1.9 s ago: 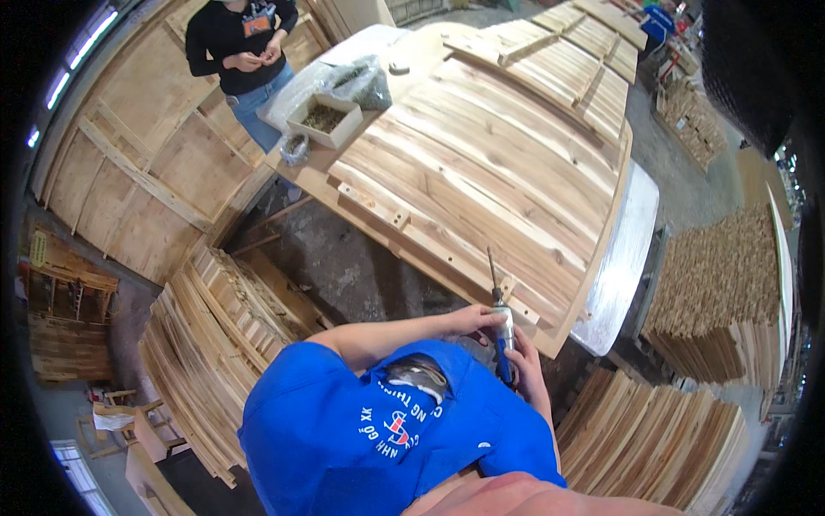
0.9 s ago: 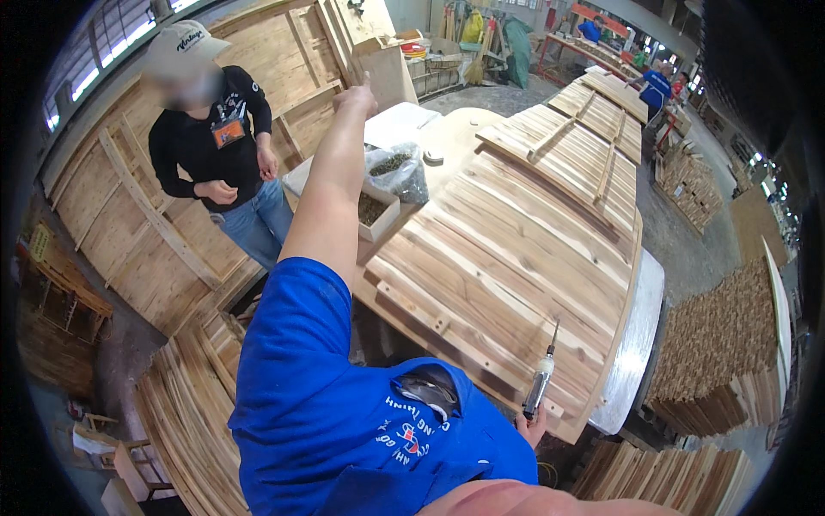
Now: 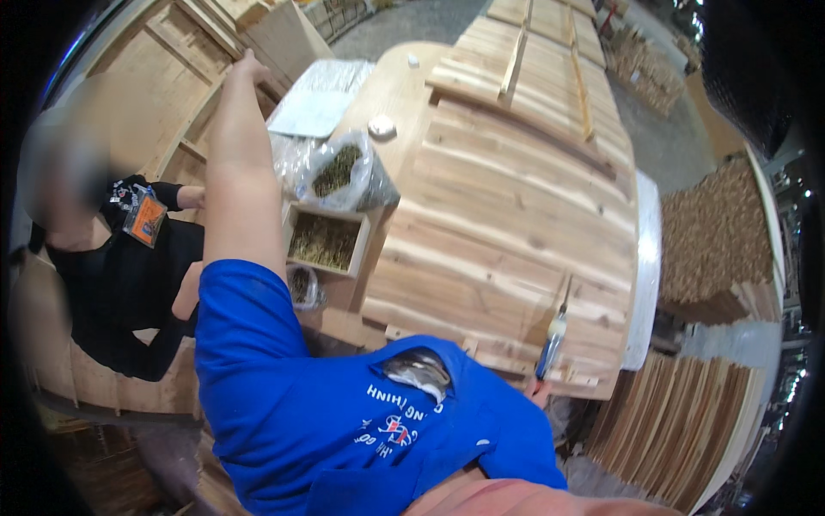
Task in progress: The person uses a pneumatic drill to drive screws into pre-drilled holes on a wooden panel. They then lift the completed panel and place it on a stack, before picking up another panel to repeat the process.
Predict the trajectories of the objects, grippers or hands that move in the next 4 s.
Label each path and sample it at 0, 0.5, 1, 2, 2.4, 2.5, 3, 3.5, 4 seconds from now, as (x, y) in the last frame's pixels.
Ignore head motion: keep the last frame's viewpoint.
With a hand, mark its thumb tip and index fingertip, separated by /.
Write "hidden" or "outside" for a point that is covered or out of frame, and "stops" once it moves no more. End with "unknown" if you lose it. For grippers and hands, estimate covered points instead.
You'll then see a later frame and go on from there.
silver pneumatic drill: (553, 343) (550, 334) (550, 318) stops
long-nozzle air blow gun with red trigger: hidden hidden hidden hidden outside outside (292, 33) (495, 203) (623, 410)
air hose with orange coupler: (539, 386) (532, 382) (521, 392) (522, 386) (523, 384) (523, 384) (519, 384) (543, 379) (583, 434)
left hand: (270, 68)/(251, 46) (263, 70)/(249, 63) (269, 76)/(259, 78) (242, 66)/(224, 43) (244, 52)/(222, 26) (244, 48)/(221, 23) (275, 44)/(284, 30) (512, 91)/(527, 103) (649, 312)/(650, 330)
right hand: (535, 380)/(541, 379) (532, 375)/(531, 378) (523, 385)/(524, 386) (515, 385)/(519, 380) (516, 385)/(520, 379) (517, 385)/(520, 379) (513, 386)/(517, 381) (536, 383)/(540, 374) (575, 440)/(586, 426)

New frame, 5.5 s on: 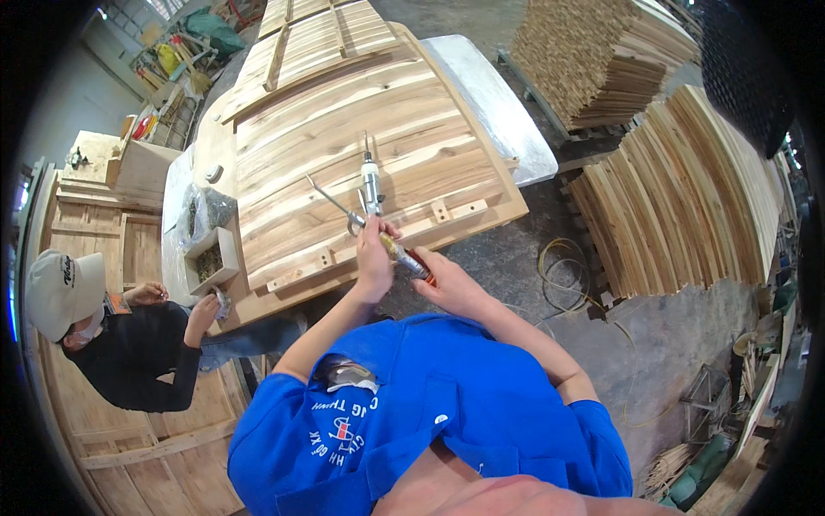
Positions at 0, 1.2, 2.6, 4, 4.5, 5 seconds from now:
long-nozzle air blow gun with red trigger: (384, 239) (691, 197) (601, 254) (639, 258) (602, 289) (534, 333)
air hose with orange coupler: (428, 276) (686, 244) (632, 237) (638, 232) (635, 259) (563, 312)
left hand: (372, 215)/(388, 229) (433, 236)/(439, 229) (574, 287)/(570, 292) (535, 350)/(529, 345) (507, 364)/(504, 361) (507, 395)/(505, 395)
right hand: (415, 285)/(415, 256) (687, 232)/(683, 248) (608, 276)/(605, 248) (634, 248)/(629, 237) (615, 276)/(612, 273) (551, 325)/(548, 321)

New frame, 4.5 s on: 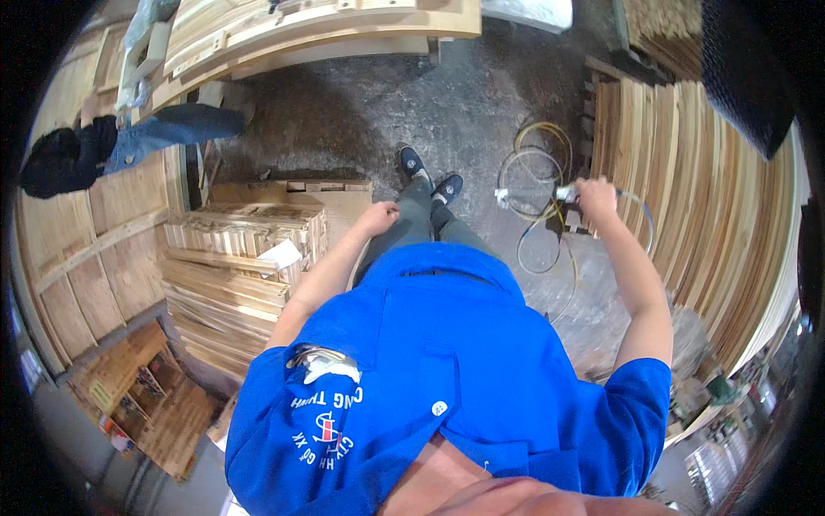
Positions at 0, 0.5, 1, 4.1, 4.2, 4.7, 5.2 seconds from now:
long-nozzle air blow gun with red trigger: (554, 193) (462, 199) (405, 175) hidden hidden hidden hidden
air hose with orange coupler: (619, 195) (502, 193) (434, 171) (694, 340) (691, 343) (709, 430) (582, 289)
left hand: (399, 213)/(400, 208) (395, 250)/(395, 249) (396, 251)/(398, 251) outside outside outside outside
right hand: (583, 194)/(582, 189) (481, 199)/(481, 192) (411, 173)/(412, 172) (617, 233)/(633, 202) (609, 234)/(622, 207) (732, 252)/(738, 239) unknown

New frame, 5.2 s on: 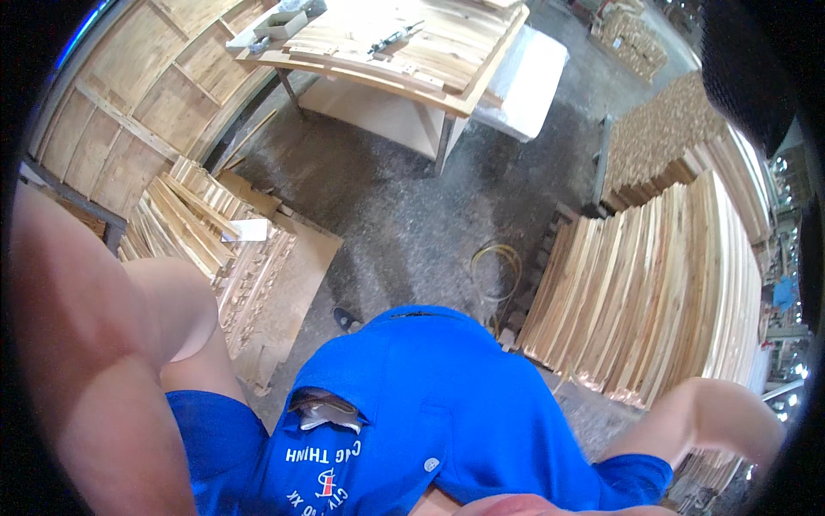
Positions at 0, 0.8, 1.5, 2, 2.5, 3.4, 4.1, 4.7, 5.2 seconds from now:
long-nozzle air blow gun with red trigger: hidden (510, 200) (414, 171) (524, 343) (514, 307) (494, 246) (266, 282) (233, 362) (210, 496)
air hose with orange coupler: (498, 273) (555, 162) (474, 142) (562, 343) (505, 403) (510, 271) (294, 277) (252, 348) (283, 316)
left hand: (178, 468)/outside (402, 299)/(406, 290) (397, 246)/(395, 246) (318, 231)/(317, 230) (317, 251)/(316, 250) (391, 295)/(390, 284) (262, 270)/(275, 275) (234, 347)/(229, 354) (196, 485)/(203, 490)
right hand: (753, 269)/(758, 264) (525, 182)/(522, 171) (444, 159)/(437, 147) (546, 337)/(546, 322) (488, 390)/(491, 392) (492, 263)/(484, 240) (288, 285)/(287, 276) (251, 356)/(252, 344) (278, 326)/(279, 318)

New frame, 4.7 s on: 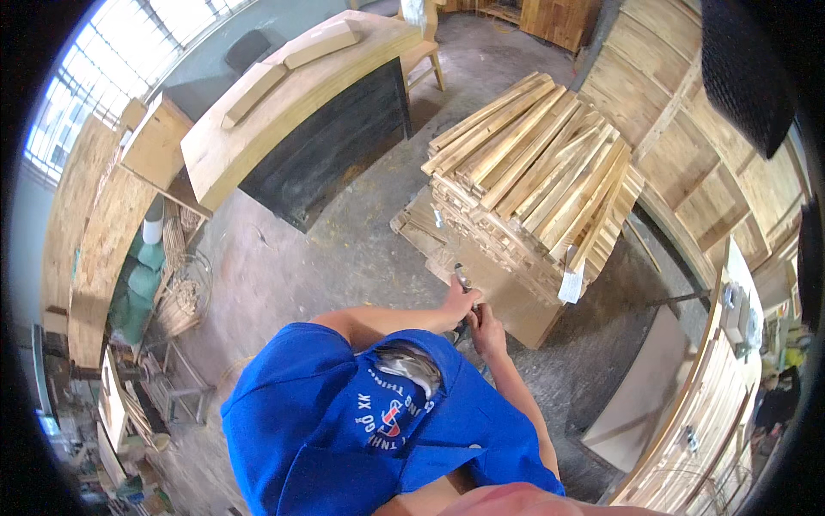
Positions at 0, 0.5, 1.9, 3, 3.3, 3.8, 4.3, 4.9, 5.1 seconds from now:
silver pneumatic drill: (692, 439) (692, 439) (692, 439) (691, 449) (691, 446) outside hidden hidden outside
long-nozzle air blow gun with red trigger: (462, 279) (287, 162) hidden hidden hidden hidden hidden hidden hidden
air hose with orange coupler: (476, 313) (495, 336) (375, 464) (567, 499) (581, 508) outside outside outside outside
left hand: (479, 287)/(469, 271) (301, 148)/(295, 154) (453, 412)/(461, 413) (683, 447)/(691, 438) (685, 451)/(687, 443) unknown
right hand: (468, 314)/(479, 311) (486, 329)/(492, 327) (379, 464)/(379, 462) (567, 499)/(567, 500) (584, 504)/(585, 505) outside outside outside outside

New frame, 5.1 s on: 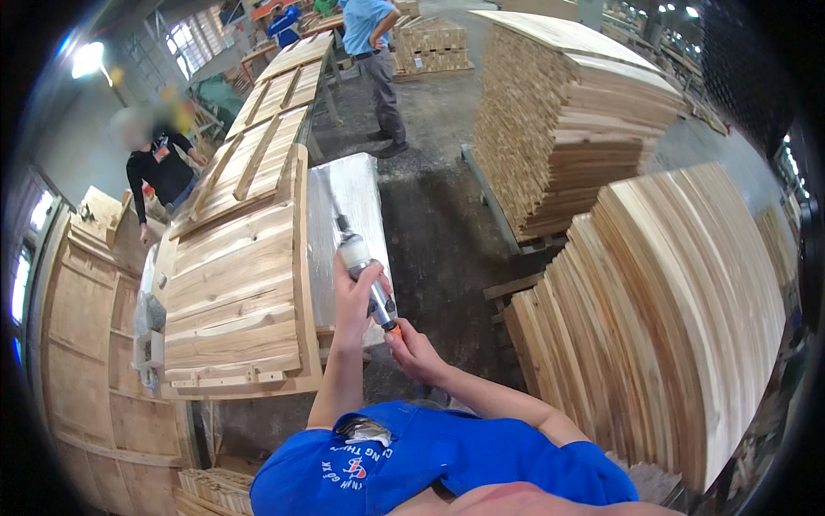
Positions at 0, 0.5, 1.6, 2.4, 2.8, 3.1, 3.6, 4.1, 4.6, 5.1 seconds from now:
air hose with orange coupler: (394, 332) (357, 325) hidden hidden hidden hidden hidden hidden hidden hidden
wooden panel with two rails: (245, 168) (245, 168) (245, 168) (245, 168) (245, 168) (257, 172) (256, 163) (250, 145) (244, 88) (225, 97)
left hand: (378, 268)/(363, 251) (359, 277)/(343, 268) (376, 252)/(357, 244) (318, 170)/(319, 177) (281, 170)/(284, 184) (268, 183)/(276, 200) (268, 179)/(268, 189) (257, 139)/(255, 149) (278, 24)/(274, 16) (264, 97)/(263, 104)
right hand: (389, 340)/(390, 327) (501, 337)/(505, 333) (483, 212)/(484, 213) (393, 138)/(389, 138) (357, 112)/(348, 112) (332, 113)/(319, 111) (309, 127)/(293, 125) (310, 120)/(294, 118) (310, 74)/(295, 69) (287, 28)/(280, 18)

